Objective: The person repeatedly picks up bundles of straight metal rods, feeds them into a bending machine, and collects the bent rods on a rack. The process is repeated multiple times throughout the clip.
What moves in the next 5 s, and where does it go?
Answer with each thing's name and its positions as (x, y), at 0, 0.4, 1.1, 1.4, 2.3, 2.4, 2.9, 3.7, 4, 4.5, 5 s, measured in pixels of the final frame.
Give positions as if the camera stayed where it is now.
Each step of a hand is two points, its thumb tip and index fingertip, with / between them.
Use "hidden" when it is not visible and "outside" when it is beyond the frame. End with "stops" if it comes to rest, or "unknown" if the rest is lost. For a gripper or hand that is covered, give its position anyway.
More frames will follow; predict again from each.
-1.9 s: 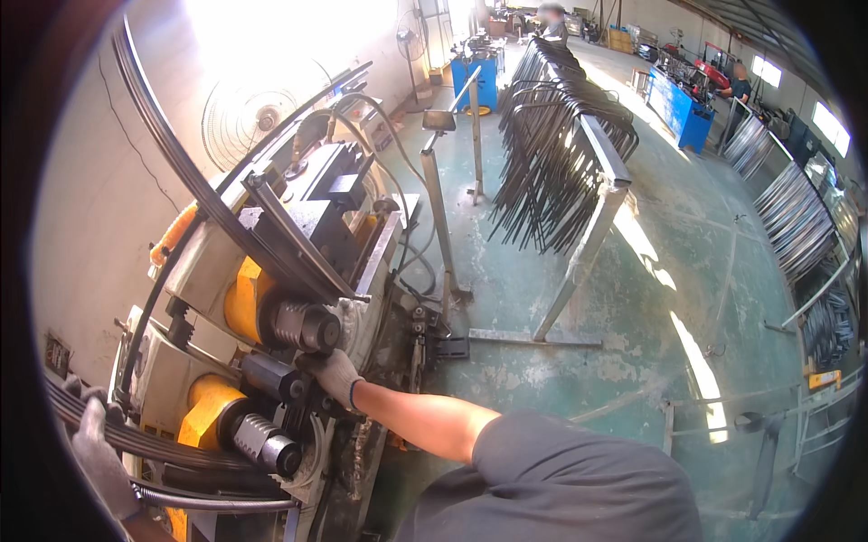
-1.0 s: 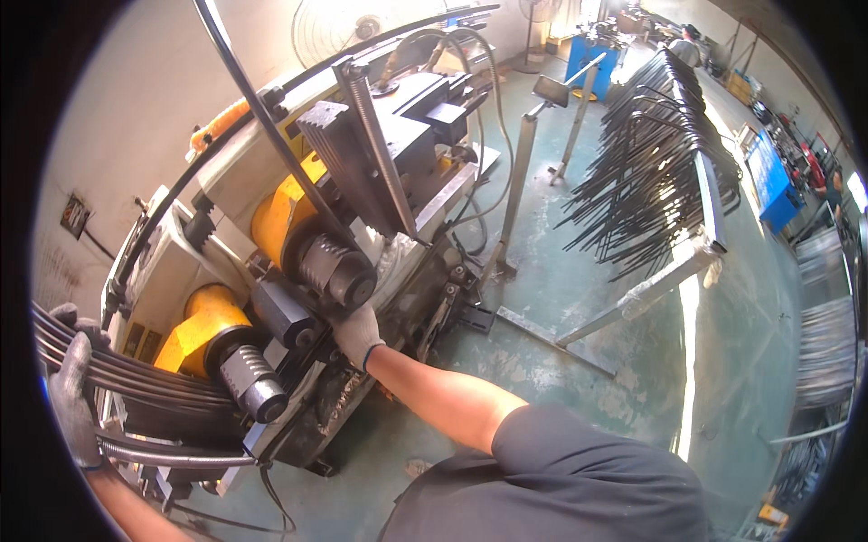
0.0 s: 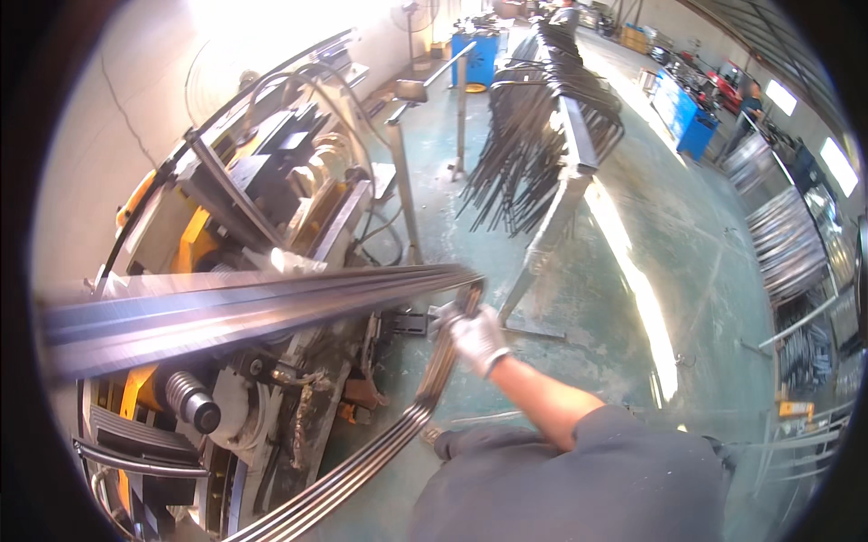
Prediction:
bundle of dark metal rods: (442, 358) (611, 198) (566, 184) hidden hidden hidden hidden hidden hidden hidden hidden
right hand: (445, 309)/(443, 314) (601, 158)/(605, 157) (570, 232)/(574, 221) (498, 425)/(491, 412) outside/(421, 540) outside outside outside outside outside outside

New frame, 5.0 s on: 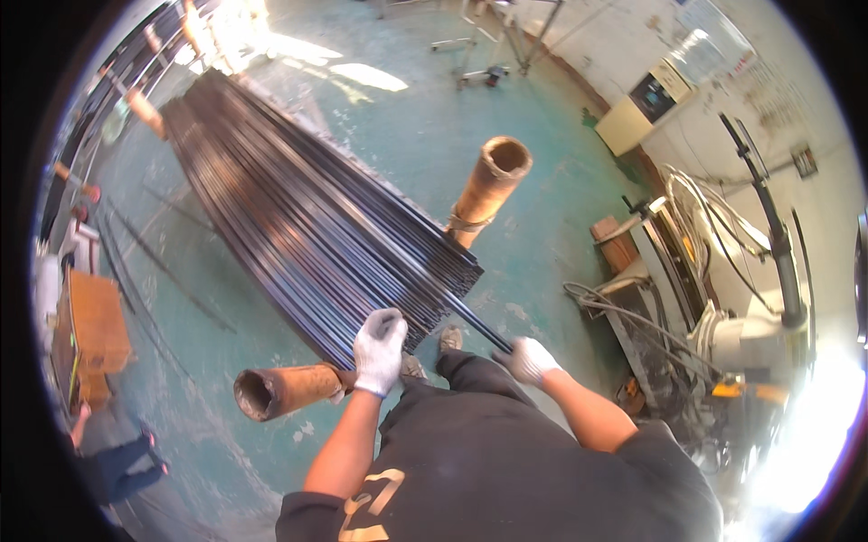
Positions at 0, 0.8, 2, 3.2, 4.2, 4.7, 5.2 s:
bundle of dark metal rods: (364, 233) (586, 386) (750, 429) (744, 427) (743, 396) (742, 390) (720, 413)
left hand: (396, 321)/(393, 315) (581, 302)/(587, 305) (729, 301)/(725, 308) (734, 303)/(733, 304) (721, 255)/(719, 258) (710, 213)/(702, 211) (684, 203)/(675, 201)
right hand: (494, 358)/(513, 363) (649, 486)/(653, 488) (755, 448)/(754, 441) (746, 443)/(743, 441) (667, 452)/(663, 452) (660, 449)/(656, 450) (683, 418)/(676, 421)

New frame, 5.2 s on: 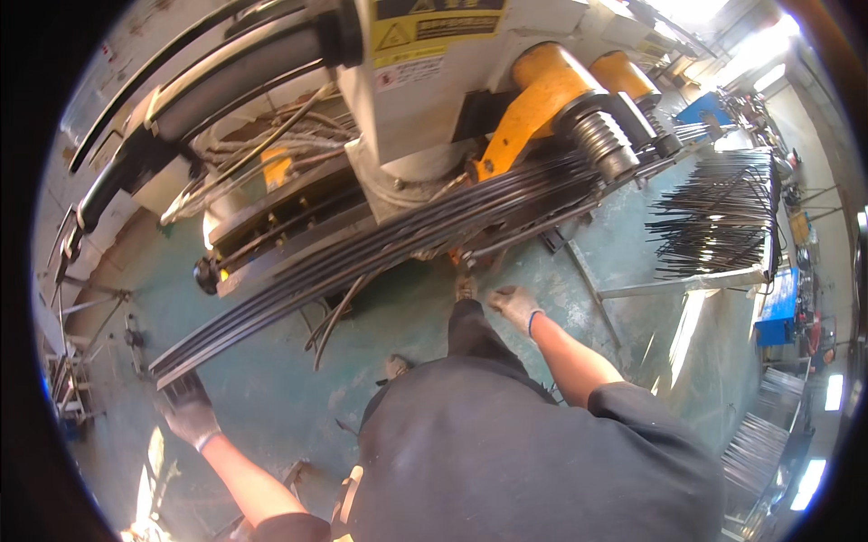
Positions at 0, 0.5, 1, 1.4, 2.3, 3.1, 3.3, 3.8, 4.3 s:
bundle of dark metal rods: (522, 191) (554, 234) (550, 215) (595, 164) (620, 146) (635, 158) (640, 155) stops
left hand: (155, 396)/(159, 371) (386, 315)/(376, 303) (374, 288)/(375, 279) (326, 276)/(344, 256) (205, 69)/(197, 84) outside outside outside outside
right hand: (490, 296)/(491, 304) (540, 271)/(537, 268) (540, 267)/(538, 266) (626, 179)/(617, 174) (610, 130)/(595, 131) (595, 130)/(594, 121) stops

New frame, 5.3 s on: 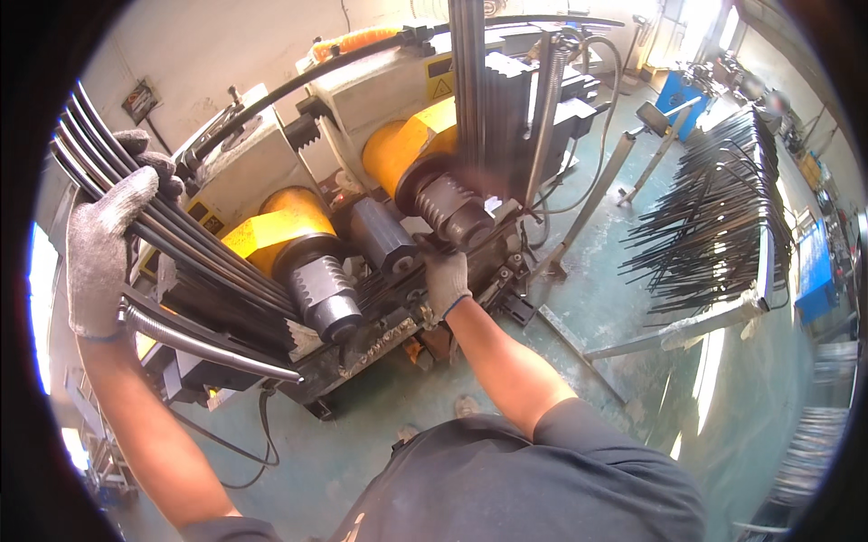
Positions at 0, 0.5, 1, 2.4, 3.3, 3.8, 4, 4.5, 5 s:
bundle of dark metal rods: (400, 275) (405, 279) (407, 283) (746, 264) hidden hidden hidden hidden hidden
left hand: (142, 173)/(146, 146) (142, 181)/(143, 153) (133, 182)/(139, 160) (592, 398)/(580, 384) outside unknown
right hand: (417, 239)/(415, 238) (415, 241)/(420, 233) (412, 243)/(414, 239) (769, 241)/(768, 253) (502, 407)/(504, 400) (427, 480)/(427, 476) (356, 535)/(354, 522) outside outside

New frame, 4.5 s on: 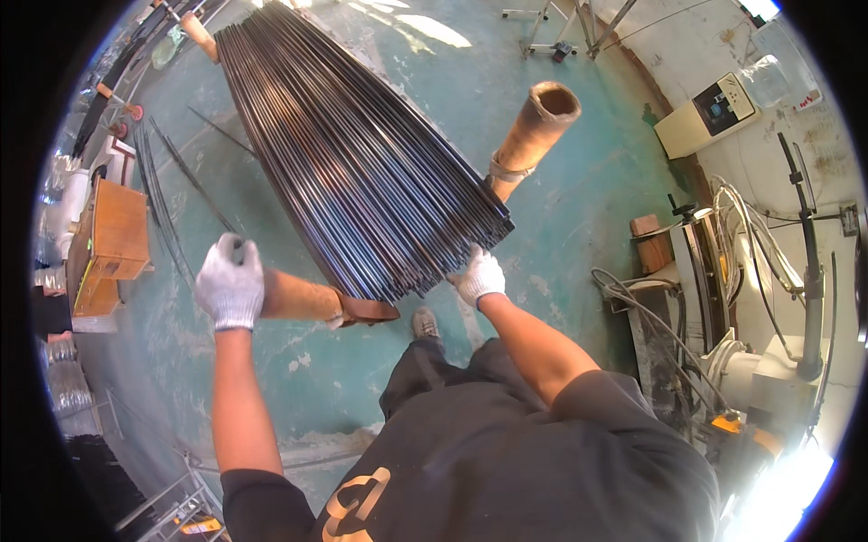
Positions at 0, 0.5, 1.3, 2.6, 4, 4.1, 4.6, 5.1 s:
bundle of dark metal rods: hidden hidden (342, 137) (587, 404) (733, 473) stops
left hand: (248, 244)/(239, 244) (240, 249)/(238, 245) (241, 247)/(237, 243) (548, 250)/(556, 249) (754, 351)/(749, 358) (756, 356)/(751, 362) (757, 320)/(751, 327) (759, 344)/(756, 349)
right hand: (452, 276)/(478, 244) (408, 249)/(432, 231) (412, 246)/(430, 245) (626, 494)/(626, 501) (728, 487)/(728, 481) (731, 481)/(729, 475) stops

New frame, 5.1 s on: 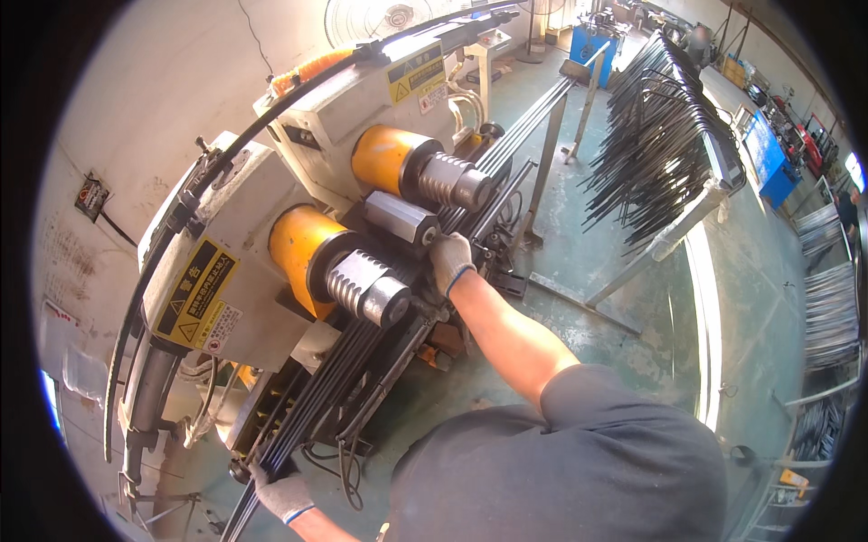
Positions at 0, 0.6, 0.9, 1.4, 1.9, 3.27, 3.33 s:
bundle of dark metal rods: (414, 263) (406, 269) (394, 307) (358, 362) (377, 340) (421, 267) (430, 265)
left hand: (248, 464)/(254, 450) (268, 445)/(275, 429) (269, 456)/(272, 440) outside/(227, 541) outside (316, 449)/(306, 437) (299, 457)/(301, 439)
right hand: (425, 229)/(421, 242) (443, 242)/(438, 252) (489, 282)/(485, 282) (523, 385)/(526, 391) (491, 410)/(501, 407) (469, 298)/(468, 291) (470, 279)/(467, 272)

